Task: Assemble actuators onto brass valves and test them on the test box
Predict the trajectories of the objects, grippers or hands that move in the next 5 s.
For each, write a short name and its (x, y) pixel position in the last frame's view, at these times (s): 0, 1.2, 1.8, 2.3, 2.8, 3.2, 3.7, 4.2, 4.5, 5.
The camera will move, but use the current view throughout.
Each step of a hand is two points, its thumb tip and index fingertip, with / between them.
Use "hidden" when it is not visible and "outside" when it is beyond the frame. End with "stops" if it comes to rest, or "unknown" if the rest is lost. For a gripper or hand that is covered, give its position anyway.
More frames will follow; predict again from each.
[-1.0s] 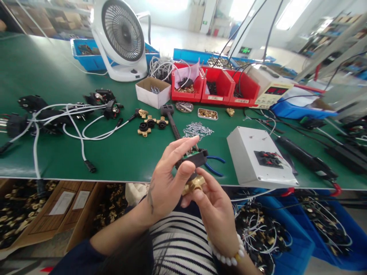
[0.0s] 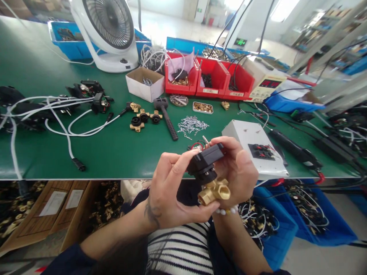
black actuator with brass valve and cable: (208, 172) (173, 150) (173, 151) (174, 150) (174, 150) (174, 150) (169, 153) (172, 152) (176, 155) (178, 148)
small metal cotter pin: hidden hidden (196, 121) (195, 121) (197, 121) (199, 121) (197, 120) (204, 118) (206, 119) (211, 152)
left hand: (213, 195)/(202, 150) (175, 159)/(166, 140) (176, 161)/(167, 139) (176, 161)/(168, 140) (176, 161)/(168, 140) (176, 161)/(168, 140) (173, 163)/(163, 140) (173, 161)/(164, 139) (180, 161)/(174, 140) (199, 158)/(203, 150)
right hand: (244, 146)/(210, 142) (182, 131)/(180, 131) (196, 120)/(194, 121) (192, 119)/(193, 120) (200, 124)/(195, 124) (203, 122)/(197, 121) (198, 123)/(195, 124) (199, 116)/(199, 120) (205, 114)/(208, 117) (224, 148)/(219, 148)

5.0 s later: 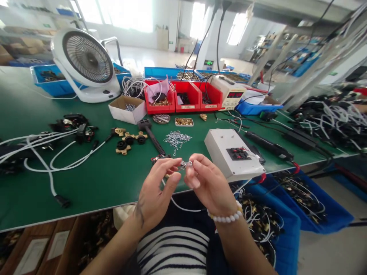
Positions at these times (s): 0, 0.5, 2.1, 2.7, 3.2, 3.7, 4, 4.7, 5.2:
black actuator with brass valve and cable: (162, 161) (162, 161) (162, 161) (162, 161) (164, 164) (167, 166) (165, 168) stops
small metal cotter pin: (186, 164) (182, 181) (187, 172) (185, 179) (194, 174) (188, 157) (168, 152) (164, 164) (163, 166)
left hand: (178, 172)/(182, 163) (170, 182)/(174, 192) (156, 135)/(158, 129) unknown
right hand: (193, 160)/(191, 160) (185, 173)/(185, 168) (191, 171)/(189, 177) (188, 181)/(183, 176) (197, 172)/(194, 171) (195, 156)/(191, 154) (172, 151)/(170, 150) (168, 161)/(164, 166) (166, 160)/(163, 166)

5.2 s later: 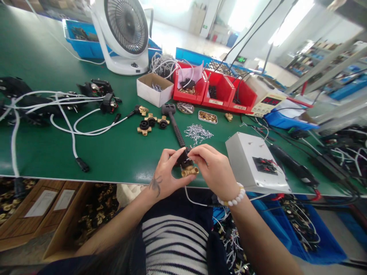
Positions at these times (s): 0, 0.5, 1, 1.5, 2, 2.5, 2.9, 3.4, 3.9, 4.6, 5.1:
blue-handled pliers: hidden hidden (207, 166) (272, 158) (210, 163) (237, 151) (255, 148) (282, 154) (212, 163) (210, 164) (226, 156)
right hand: (194, 153)/(188, 159) (192, 155)/(185, 158) (204, 171)/(207, 164) (234, 159)/(242, 152) (221, 162)/(220, 156) (227, 155)/(224, 148) (234, 150)/(233, 143) (245, 151)/(245, 142) (221, 164)/(217, 160) (220, 166)/(214, 162) (211, 161)/(210, 153)

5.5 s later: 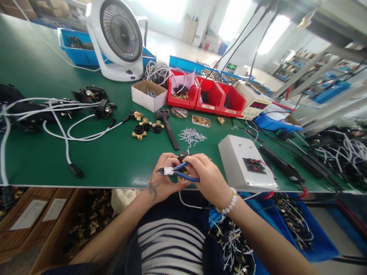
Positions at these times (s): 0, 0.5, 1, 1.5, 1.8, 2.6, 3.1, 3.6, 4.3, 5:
blue-handled pliers: (178, 171) (200, 163) (216, 160) (218, 164) (205, 167) (244, 160) (219, 164) (206, 167) stops
right hand: (189, 165)/(182, 163) (203, 159)/(199, 156) (209, 164)/(207, 158) (218, 166)/(215, 160) (214, 167)/(207, 164) (227, 160)/(224, 154) (221, 165)/(214, 160) (215, 164)/(208, 162) (218, 166)/(209, 161) (218, 164)/(209, 159)

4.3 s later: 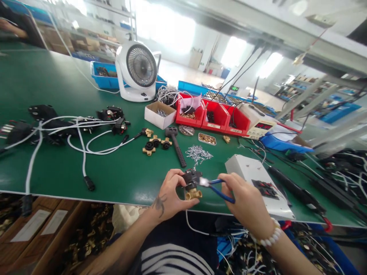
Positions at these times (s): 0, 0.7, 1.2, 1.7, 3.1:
blue-handled pliers: (213, 186) (213, 184) (206, 189) (209, 184) (219, 186)
left hand: (195, 198)/(184, 188) (195, 197)/(184, 187) (195, 198)/(184, 187) (207, 206)/(192, 184) (195, 198)/(184, 186)
right hand: (226, 187)/(216, 181) (225, 184)/(216, 179) (225, 187)/(215, 183) (204, 190)/(212, 176) (218, 187)/(211, 181)

